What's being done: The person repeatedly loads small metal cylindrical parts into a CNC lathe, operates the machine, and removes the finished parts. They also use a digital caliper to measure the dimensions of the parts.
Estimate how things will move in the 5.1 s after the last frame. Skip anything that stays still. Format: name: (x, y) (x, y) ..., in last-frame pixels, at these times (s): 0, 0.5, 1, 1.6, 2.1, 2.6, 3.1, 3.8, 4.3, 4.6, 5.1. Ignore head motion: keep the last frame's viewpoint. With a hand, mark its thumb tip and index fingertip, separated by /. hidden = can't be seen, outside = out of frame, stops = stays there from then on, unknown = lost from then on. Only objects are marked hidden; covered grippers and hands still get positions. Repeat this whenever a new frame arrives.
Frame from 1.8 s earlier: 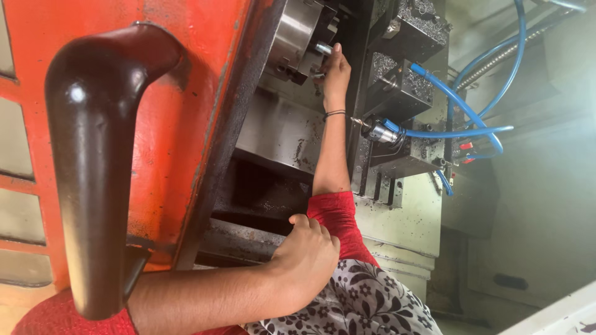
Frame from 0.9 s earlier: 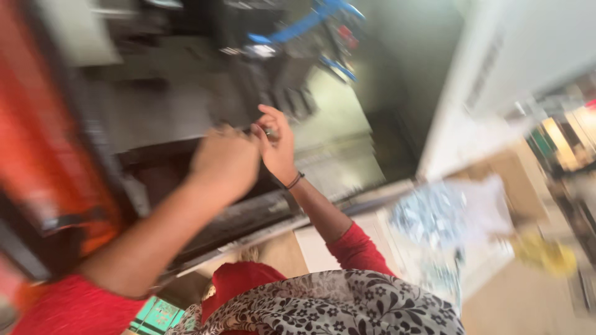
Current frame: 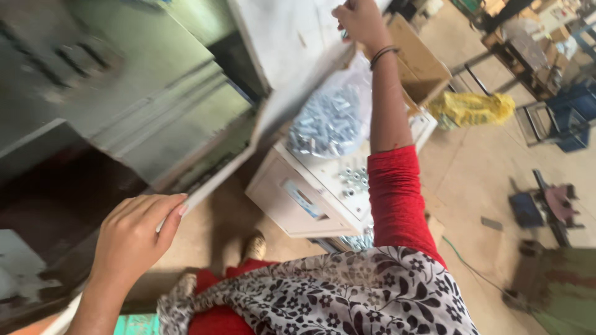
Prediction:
small silver metal sleeve: (346, 33) (390, 161) (371, 160) hidden hidden hidden hidden hidden hidden hidden hidden
handful of silver metal sleeves: hidden hidden hidden hidden hidden hidden hidden (351, 103) (420, 85) (295, 189) (238, 241)
left hand: (181, 207)/(179, 198) (286, 189)/(277, 192) (313, 187)/(309, 187) (291, 189)/(288, 188) (287, 194)/(284, 192) (272, 195)/(268, 193) (266, 197)/(263, 196) (267, 204)/(264, 201) (270, 199)/(276, 185) (265, 180)/(288, 174) (217, 224)/(231, 225)
right hand: (332, 9)/(336, 16) (388, 163)/(388, 146) (368, 159)/(371, 147) (357, 94)/(349, 83) (336, 142)/(323, 121) (331, 131)/(322, 126) (333, 140)/(327, 130) (343, 114)/(341, 105) (419, 108)/(431, 94) (306, 213)/(303, 198) (240, 265)/(228, 255)

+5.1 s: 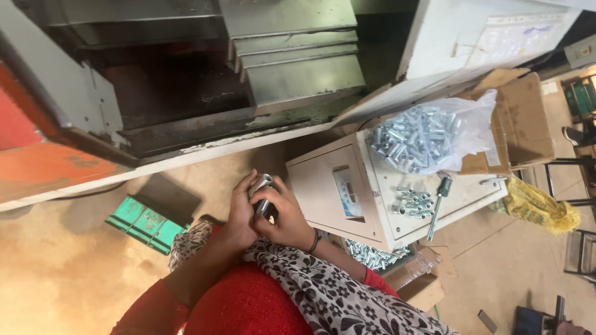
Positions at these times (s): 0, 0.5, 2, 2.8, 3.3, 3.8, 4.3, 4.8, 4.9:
handful of silver metal sleeves: (264, 195) (253, 197) (226, 209) (199, 167) outside outside outside outside outside
small silver metal sleeve: hidden hidden (255, 172) (176, 124) outside outside outside outside outside
left hand: (251, 172)/(263, 180) (236, 166)/(243, 171) (228, 175)/(236, 174) (193, 134)/(206, 135) outside outside outside outside outside
right hand: (257, 216)/(253, 200) (244, 219)/(241, 207) (261, 163)/(246, 154) (177, 132)/(170, 110) outside outside outside outside outside

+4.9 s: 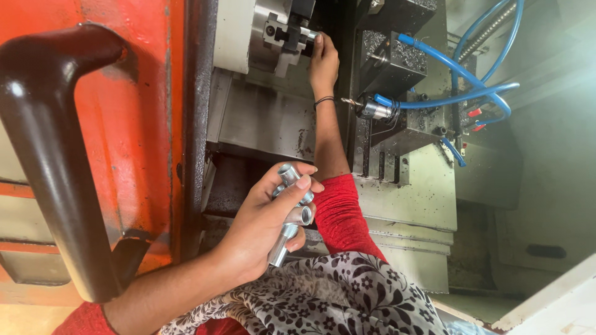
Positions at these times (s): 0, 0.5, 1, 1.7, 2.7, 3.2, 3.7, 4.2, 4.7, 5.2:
small silver metal sleeve: (308, 50) (313, 54) (307, 51) hidden hidden (302, 56) (335, 114) (376, 187) (581, 273) outside
handful of silver metal sleeves: (292, 212) (294, 213) (292, 215) (294, 214) (298, 216) (300, 218) (291, 217) (269, 229) (293, 302) outside
small silver metal sleeve: (309, 34) (313, 33) (310, 31) (302, 27) (295, 27) (303, 29) (302, 28) hidden hidden hidden
left hand: (301, 179)/(311, 175) (304, 180)/(314, 176) (300, 182)/(310, 177) (301, 181)/(309, 177) (305, 186)/(312, 182) (310, 187)/(318, 183) (301, 183)/(309, 178) (274, 197)/(275, 188) (306, 279)/(308, 275) outside
right hand: (320, 32)/(319, 28) (323, 34)/(318, 27) (323, 32)/(317, 25) (318, 26)/(308, 40) (306, 29)/(302, 38) (316, 26)/(308, 40) (316, 24)/(312, 49) (407, 187)/(400, 176) outside outside/(592, 304)

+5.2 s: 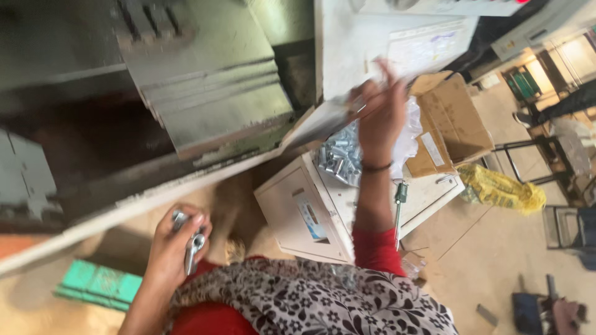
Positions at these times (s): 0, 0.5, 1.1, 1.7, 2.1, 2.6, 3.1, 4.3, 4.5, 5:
small silver metal sleeve: (359, 106) (233, 223) (219, 233) (223, 236) (228, 236) (237, 228) (298, 218) hidden hidden hidden
handful of silver metal sleeves: (191, 240) (205, 249) (191, 263) (194, 265) (197, 265) (206, 255) (264, 228) (258, 249) (219, 273) (91, 276)
small silver metal sleeve: hidden hidden hidden hidden hidden hidden hidden (269, 239) (201, 281) outside
left hand: (198, 218)/(195, 218) (227, 240)/(223, 217) (213, 252)/(206, 226) (218, 257)/(215, 233) (220, 256)/(217, 234) (230, 246)/(226, 224) (280, 229)/(285, 211) (276, 234)/(272, 204) (226, 235)/(231, 216) (61, 248)/(77, 265)
right hand: (403, 84)/(377, 61) (276, 188)/(238, 173) (232, 236)/(223, 225) (238, 230)/(224, 221) (242, 237)/(232, 224) (249, 237)/(247, 231) (304, 226)/(306, 212) (282, 249)/(264, 223) (239, 246)/(223, 234) (143, 223)/(130, 209)

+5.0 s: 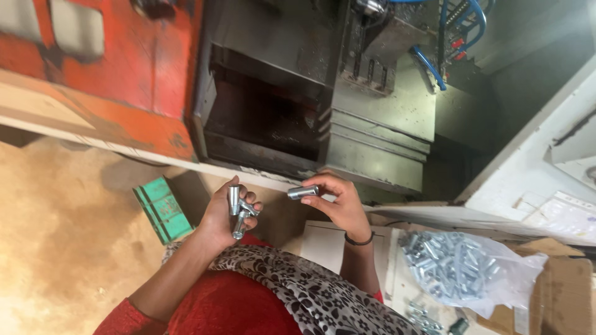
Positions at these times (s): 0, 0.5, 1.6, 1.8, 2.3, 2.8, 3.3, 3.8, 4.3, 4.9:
handful of silver metal sleeves: (239, 209) (297, 75) (293, 52) (292, 55) (294, 55) (294, 58) (294, 57) (279, 72) (260, 151) (243, 190)
small silver metal sleeve: hidden hidden outside outside hidden hidden hidden (344, 89) (509, 152) (445, 285)
small silver metal sleeve: (303, 192) hidden outside outside outside outside outside outside hidden hidden
left hand: (236, 177)/(240, 196) (306, 15)/(296, 65) (308, 2)/(304, 44) (307, 6)/(304, 46) (308, 4)/(303, 48) (311, 11)/(304, 52) (307, 7)/(307, 45) (288, 16)/(287, 59) (279, 114)/(267, 143) (254, 157)/(249, 180)
right hand: (304, 200)/(304, 185) (289, 81)/(294, 58) outside outside outside outside outside (356, 85)/(353, 78) (533, 142)/(583, 135) (433, 279)/(444, 267)

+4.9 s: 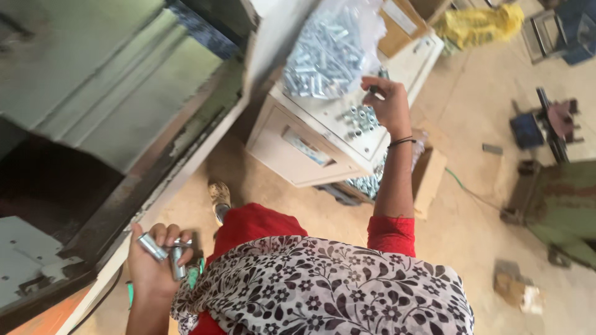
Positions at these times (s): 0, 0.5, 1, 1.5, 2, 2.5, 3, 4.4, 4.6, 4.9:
handful of silver metal sleeves: (168, 253) (182, 247) (186, 246) (186, 251) (187, 260) (196, 287) (176, 331) outside outside outside
small silver metal sleeve: (376, 91) (390, 124) (377, 129) (372, 132) hidden hidden hidden hidden hidden hidden
small silver metal sleeve: hidden hidden hidden hidden hidden hidden (161, 278) outside outside outside
left hand: (132, 223)/(158, 245) (147, 217)/(173, 238) (150, 218)/(177, 239) (149, 224)/(177, 243) (154, 228)/(180, 252) (159, 266)/(202, 264) (150, 296)/(170, 288) outside outside outside
right hand: (365, 97)/(362, 79) (385, 128)/(390, 122) (373, 130)/(384, 128) (383, 128)/(379, 127) (389, 114)/(400, 112) (189, 304)/(167, 284) (167, 291)/(150, 284) outside outside outside

